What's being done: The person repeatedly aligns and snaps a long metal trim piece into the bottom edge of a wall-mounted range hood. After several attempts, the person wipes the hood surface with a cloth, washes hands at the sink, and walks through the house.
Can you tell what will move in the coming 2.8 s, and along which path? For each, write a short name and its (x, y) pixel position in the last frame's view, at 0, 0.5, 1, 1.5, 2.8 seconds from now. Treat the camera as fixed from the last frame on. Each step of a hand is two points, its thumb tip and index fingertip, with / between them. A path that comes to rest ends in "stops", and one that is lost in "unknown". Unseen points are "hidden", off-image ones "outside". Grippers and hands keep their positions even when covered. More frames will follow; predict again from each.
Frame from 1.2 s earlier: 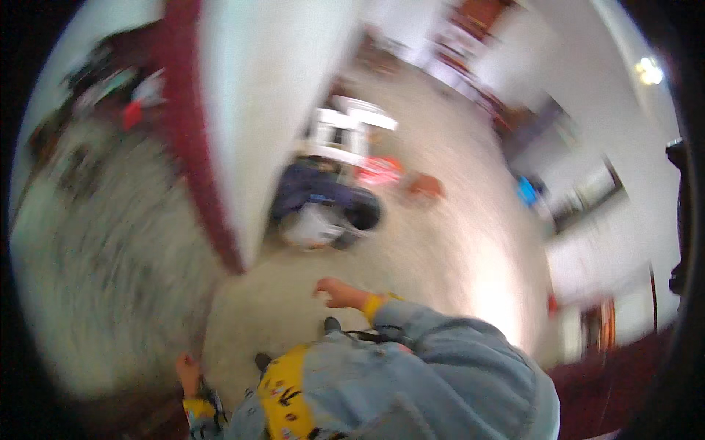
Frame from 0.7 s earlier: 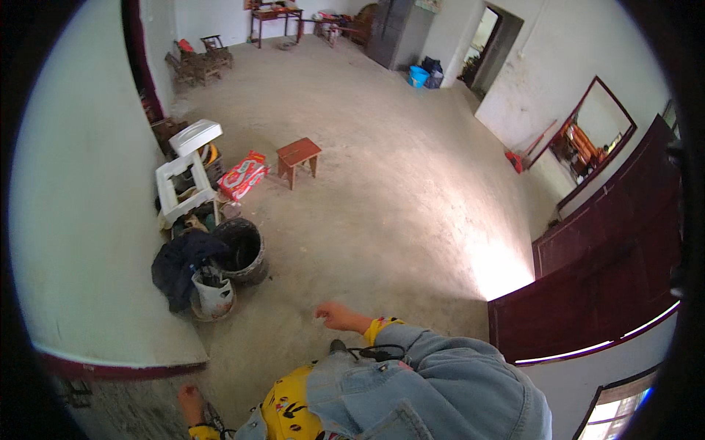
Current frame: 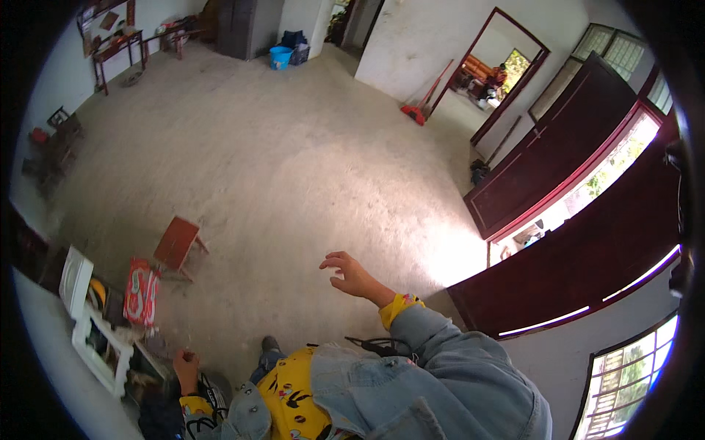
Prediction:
left hand: (194, 356)/(191, 357) (203, 155)/(205, 154) (206, 107)/(205, 106) (247, 64)/(250, 62) (290, 24)/(290, 24)
right hand: (334, 274)/(323, 267) (336, 115)/(327, 116) (316, 99)/(320, 97) (323, 66)/(321, 64) (333, 26)/(334, 26)

